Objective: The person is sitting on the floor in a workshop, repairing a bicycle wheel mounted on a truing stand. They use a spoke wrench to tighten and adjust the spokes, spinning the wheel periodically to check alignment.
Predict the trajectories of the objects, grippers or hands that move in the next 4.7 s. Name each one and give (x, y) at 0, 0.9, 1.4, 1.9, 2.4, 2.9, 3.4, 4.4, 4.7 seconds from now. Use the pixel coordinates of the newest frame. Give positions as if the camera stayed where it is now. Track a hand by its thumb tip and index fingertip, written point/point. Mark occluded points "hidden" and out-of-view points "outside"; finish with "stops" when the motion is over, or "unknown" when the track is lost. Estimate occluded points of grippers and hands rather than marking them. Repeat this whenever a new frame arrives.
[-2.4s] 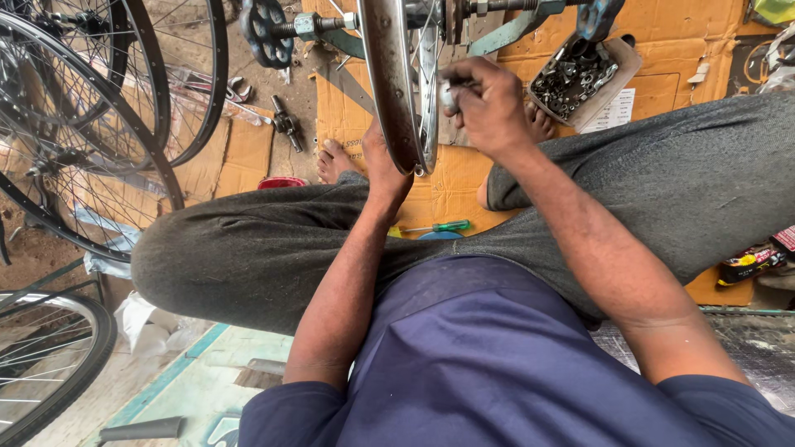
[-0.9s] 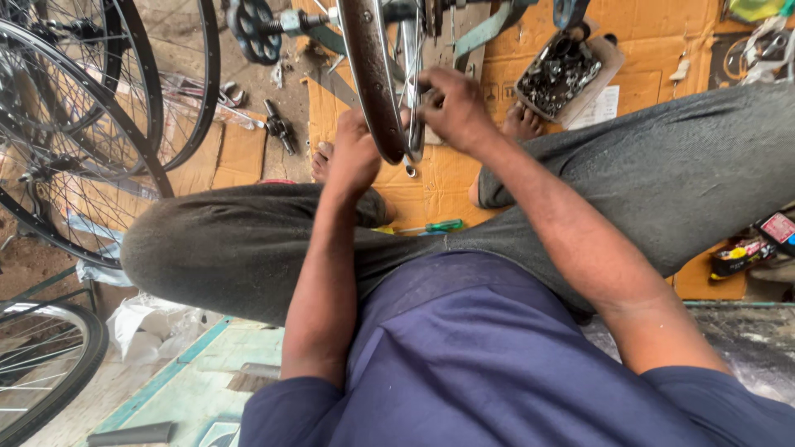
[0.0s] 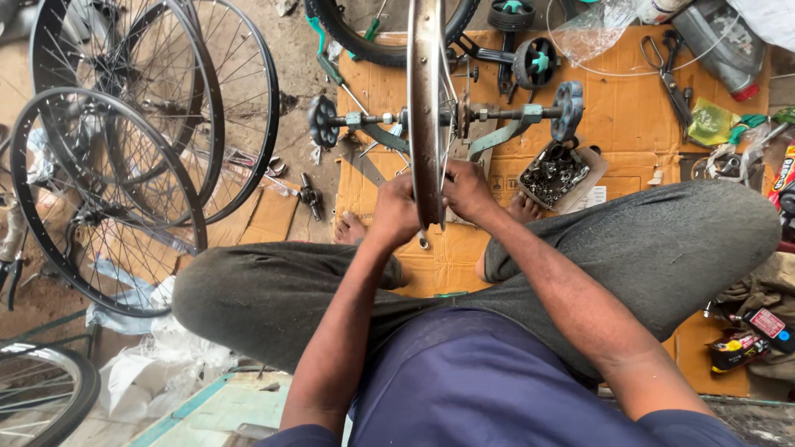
left hand: (441, 201)/(434, 191) (440, 205)/(437, 200) (444, 199)/(438, 187) (441, 212)/(440, 201) (433, 201)/(438, 196) (422, 212)/(438, 197) (443, 198)/(442, 197) (443, 210)/(444, 195) (433, 199)/(440, 198)
right hand: (432, 177)/(430, 172) (435, 187)/(434, 179) (448, 184)/(440, 175) (439, 184)/(436, 170) (433, 176)/(439, 164) stops

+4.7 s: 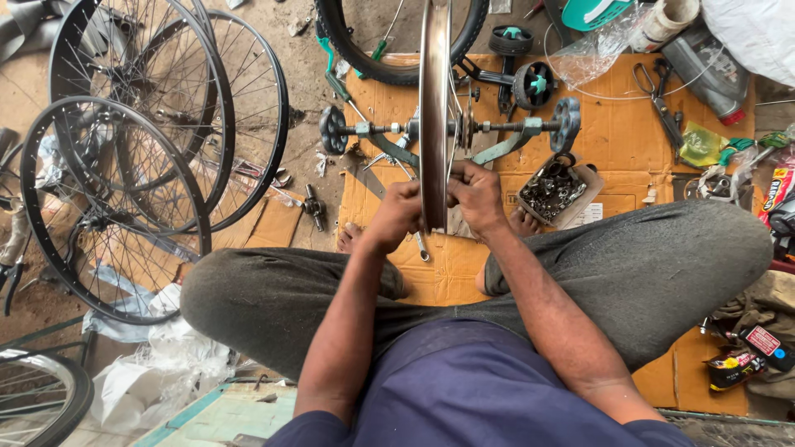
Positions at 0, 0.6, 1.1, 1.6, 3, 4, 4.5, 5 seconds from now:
left hand: (438, 201)/(445, 200) (458, 202)/(436, 182) (444, 206)/(452, 193) (423, 197)/(442, 192) (437, 198)/(439, 186) (443, 196)/(431, 179) (432, 200)/(447, 187) (437, 194)/(437, 188)

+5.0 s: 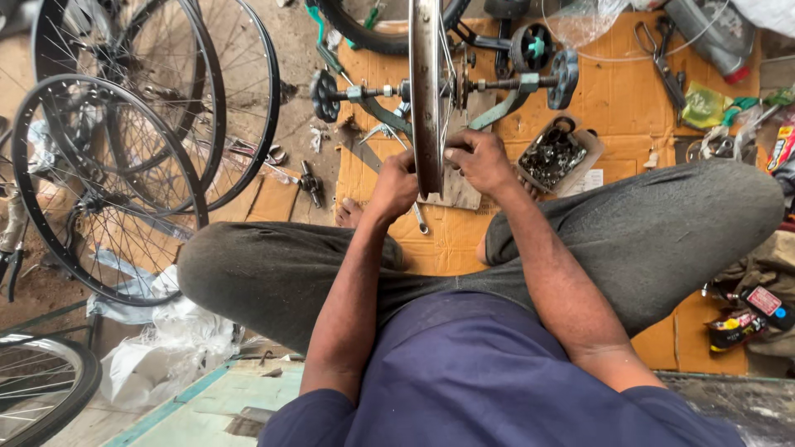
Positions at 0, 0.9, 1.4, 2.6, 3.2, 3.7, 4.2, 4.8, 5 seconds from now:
silver spoked bicycle wheel: (429, 87) (429, 93) (427, 90) (426, 98) (422, 98) (422, 102) (422, 99) (421, 103) (422, 107)
round metal spoke wrench: hidden hidden hidden hidden (437, 148) (469, 125) (442, 142) (443, 149) (443, 148)
left hand: (436, 168)/(437, 162) (408, 147)/(417, 146) (452, 169)/(444, 147) (443, 159)/(433, 153) (413, 132)/(413, 125) (424, 144)/(425, 145) (437, 136)/(426, 114) (436, 147)/(438, 155) (448, 151)/(432, 152)
right hand: (447, 155)/(444, 144) (444, 148)/(438, 129) (445, 150)/(432, 141) (450, 173)/(441, 152) (433, 159)/(427, 148) (474, 128)/(474, 111) (446, 147)/(448, 133) (450, 149)/(445, 146) (453, 148)/(450, 139)

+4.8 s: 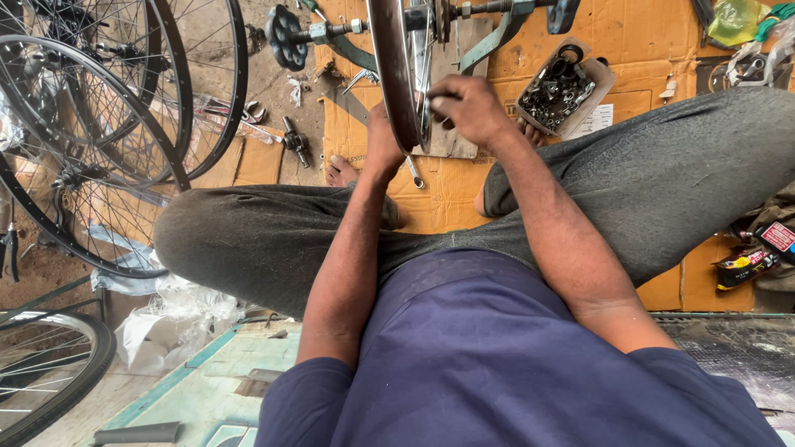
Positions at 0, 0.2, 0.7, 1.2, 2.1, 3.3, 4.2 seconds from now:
silver spoked bicycle wheel: (400, 52) (402, 56) (411, 50) (404, 49) (404, 38) (413, 49) (414, 36)
left hand: (419, 102)/(423, 111) (433, 106)/(415, 109) (437, 117)/(421, 99) (424, 130)/(428, 124) (432, 126)/(420, 104) (440, 125)/(410, 122) (420, 124)/(413, 114)
right hand: (437, 103)/(432, 100) (440, 102)/(437, 92) (411, 110)/(419, 113) (411, 114)/(414, 111) (412, 119)/(413, 113) (425, 112)/(421, 104) (418, 135)/(425, 134)

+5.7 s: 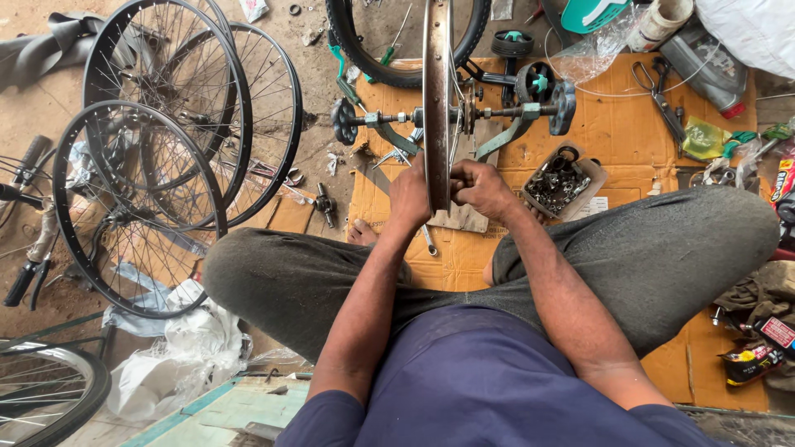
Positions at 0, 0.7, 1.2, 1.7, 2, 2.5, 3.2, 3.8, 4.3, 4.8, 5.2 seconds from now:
silver spoked bicycle wheel: (439, 109) (442, 107) (444, 114) (439, 120) (433, 121) stops
round metal spoke wrench: hidden hidden hidden (482, 156) (480, 153) (481, 165) (472, 168) (472, 170) (472, 173) (473, 192) (472, 203)
left hand: (454, 178)/(429, 163) (436, 165)/(427, 156) (423, 146)/(423, 134) (397, 142)/(435, 131) (413, 161)/(404, 164) (418, 145)/(418, 144) (419, 144)/(419, 143) (417, 139)/(417, 139) stops
right hand: (452, 196)/(448, 182) (448, 180)/(443, 173) (450, 171)/(453, 168) (488, 149)/(483, 138) (491, 148)/(488, 138) (487, 159)/(485, 153) (479, 163)/(476, 156) (477, 166)/(475, 158) (478, 172)/(474, 159) (475, 191)/(465, 188) (474, 205)/(464, 198)

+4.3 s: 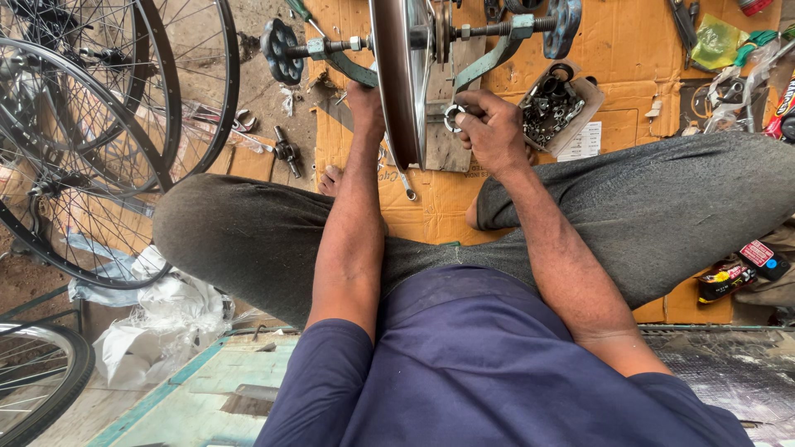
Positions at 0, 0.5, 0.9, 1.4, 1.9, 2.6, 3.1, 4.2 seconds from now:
round metal spoke wrench: (455, 118) (457, 141) (456, 154) (452, 153) (451, 154) (429, 162) (429, 165) (447, 113)
left hand: (389, 76)/(390, 80) (387, 76)/(388, 78) (389, 74)/(389, 77) (387, 75)/(389, 80) (392, 76)/(391, 78) (386, 75)/(388, 79) (387, 72)/(387, 76) (389, 98)/(393, 95)
right hand: (461, 116)/(456, 100) (459, 139)/(447, 136) (459, 156)/(447, 149) (451, 157)/(441, 148) (450, 158)/(440, 148) (421, 167)/(419, 151) (416, 180)/(422, 160) (450, 118)/(450, 97)

